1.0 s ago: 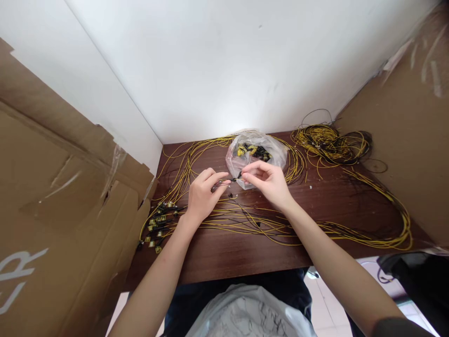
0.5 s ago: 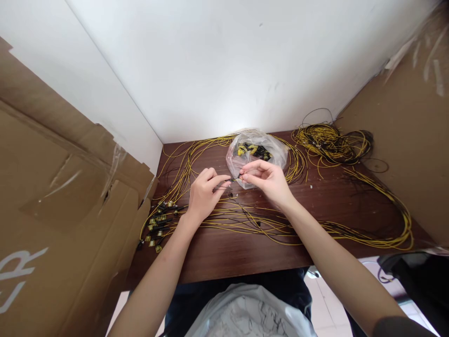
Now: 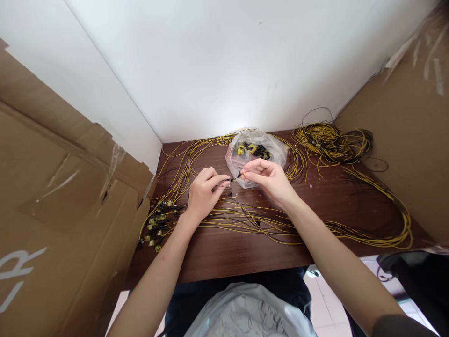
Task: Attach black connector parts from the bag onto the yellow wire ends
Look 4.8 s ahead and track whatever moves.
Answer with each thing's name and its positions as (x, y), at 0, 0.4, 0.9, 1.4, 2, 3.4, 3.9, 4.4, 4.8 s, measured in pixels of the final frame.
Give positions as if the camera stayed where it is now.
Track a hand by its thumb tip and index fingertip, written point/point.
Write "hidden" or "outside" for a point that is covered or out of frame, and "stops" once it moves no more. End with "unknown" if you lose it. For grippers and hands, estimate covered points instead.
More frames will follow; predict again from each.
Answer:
yellow and black wire pair: (238, 178) (238, 179) (239, 178) (237, 174) (232, 182) (231, 178) (228, 178) stops
black connector sleeve: (233, 180) (232, 180) (231, 180) (228, 176) (233, 180) (239, 177) (241, 175) stops
left hand: (228, 183)/(230, 178) (228, 183)/(230, 179) (228, 184)/(230, 181) (222, 178)/(225, 176) (229, 184)/(232, 181) (225, 184)/(226, 185) (220, 181)/(221, 183) (218, 180)/(219, 184) (215, 179)/(215, 184)
right hand: (245, 176)/(246, 170) (247, 175)/(248, 172) (246, 173)/(249, 172) (249, 172)/(249, 171) (236, 186)/(233, 179) (242, 179)/(241, 177) (243, 179)/(242, 178) (243, 179)/(242, 178) (249, 177)/(247, 176)

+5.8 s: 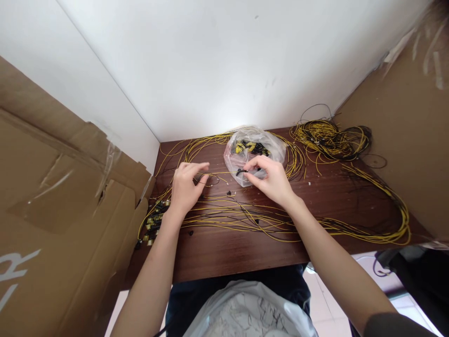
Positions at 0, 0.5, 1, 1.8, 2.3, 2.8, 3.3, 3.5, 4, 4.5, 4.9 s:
yellow and black wire pair: (223, 173) (214, 180) (234, 158) (231, 175) (232, 180) stops
black connector sleeve: (243, 170) (247, 167) (286, 145) (246, 159) (233, 178) (230, 177) (230, 177) (230, 177) (230, 178) stops
left hand: (207, 176)/(208, 167) (174, 159)/(181, 151) (184, 161)/(186, 168) (209, 180)/(219, 176) (231, 184)/(231, 173) (232, 183)/(232, 175) (231, 183)/(232, 176) (232, 183)/(232, 176) (231, 183)/(231, 178) (229, 182)/(232, 181) (230, 183)/(234, 183)
right hand: (246, 173)/(245, 172) (253, 168)/(248, 168) (283, 147)/(286, 141) (255, 165)/(248, 165) (241, 180)/(231, 178) (237, 177)/(234, 176) (235, 178)/(234, 179) (235, 178)/(234, 179) (235, 179)/(233, 179) (234, 181)/(232, 182) (233, 182)/(233, 184)

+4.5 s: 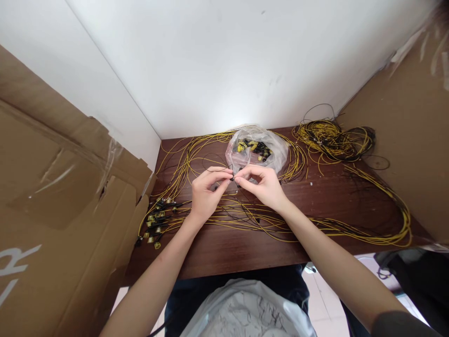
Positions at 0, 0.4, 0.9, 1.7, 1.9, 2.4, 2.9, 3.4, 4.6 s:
yellow and black wire pair: (234, 179) (234, 180) (234, 180) (237, 172) (241, 167) (250, 166) (239, 174) (236, 180) (236, 182)
black connector sleeve: (232, 178) (232, 180) (233, 179) (223, 170) (223, 172) (225, 175) (224, 176) (227, 176) (229, 175)
yellow connector piece: hidden hidden hidden hidden hidden hidden hidden (260, 156) (235, 172)
left hand: (231, 180)/(234, 179) (232, 182)/(236, 182) (235, 184)/(236, 179) (222, 172)/(224, 166) (221, 172)/(224, 167) (224, 174)/(225, 171) (225, 176)/(225, 172) (227, 177)/(228, 172) (233, 179)/(229, 176)
right hand: (237, 179)/(234, 181) (236, 180)/(235, 183) (235, 181)/(236, 181) (257, 159)/(253, 160) (271, 151)/(268, 148) (289, 144)/(286, 142) (265, 157)/(261, 156) (264, 160)/(256, 153) (240, 174)/(235, 171)

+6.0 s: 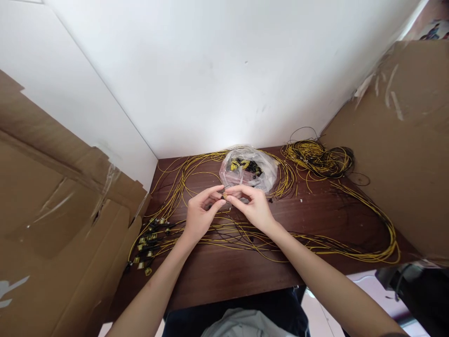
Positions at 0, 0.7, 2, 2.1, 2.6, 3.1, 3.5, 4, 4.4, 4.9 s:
small black connector plug: hidden hidden (253, 180) (253, 180) (243, 182) (227, 198) stops
left hand: (226, 202)/(225, 189) (223, 200)/(220, 196) (220, 199)/(226, 195) (221, 200)/(227, 195) (222, 200)/(226, 194) (225, 202)/(229, 197) stops
right hand: (228, 198)/(225, 195) (255, 179)/(250, 175) (256, 182)/(250, 183) (256, 183)/(250, 183) (247, 183)/(242, 182) (228, 200)/(228, 196) stops

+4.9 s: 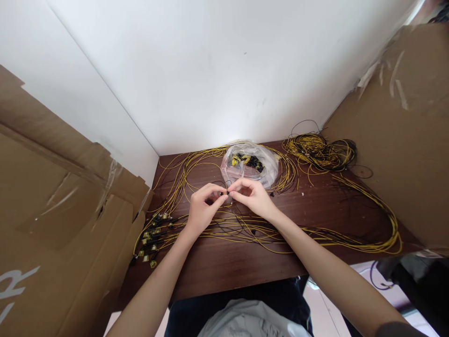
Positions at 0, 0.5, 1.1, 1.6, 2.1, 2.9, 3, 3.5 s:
right hand: (229, 194)/(229, 192) (229, 194)/(229, 192) (230, 194)/(228, 196) (231, 194)/(231, 194) (232, 194)/(232, 193) (231, 195)/(233, 201) (232, 194)/(233, 200) (229, 194)/(233, 191)

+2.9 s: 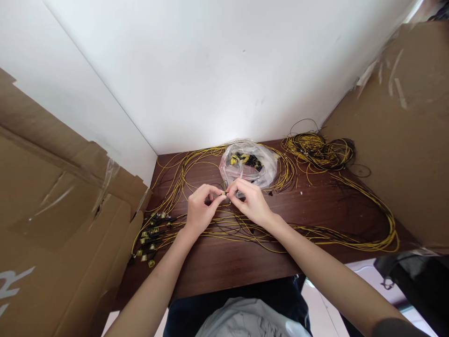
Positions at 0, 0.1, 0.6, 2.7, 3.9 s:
yellow and black wire pair: (227, 197) (228, 197) (227, 197) (226, 202) (233, 156)
black connector sleeve: hidden hidden hidden (216, 191) (183, 177)
yellow connector piece: (224, 193) (224, 193) (225, 193) (219, 190) (294, 132)
left hand: (224, 196)/(221, 197) (224, 196)/(221, 197) (227, 198)/(228, 192) (224, 196)/(222, 189) (184, 175)/(182, 169)
right hand: (230, 194)/(231, 200) (230, 194)/(231, 199) (227, 193)/(231, 190) (283, 188)/(257, 187) (314, 112)/(309, 116)

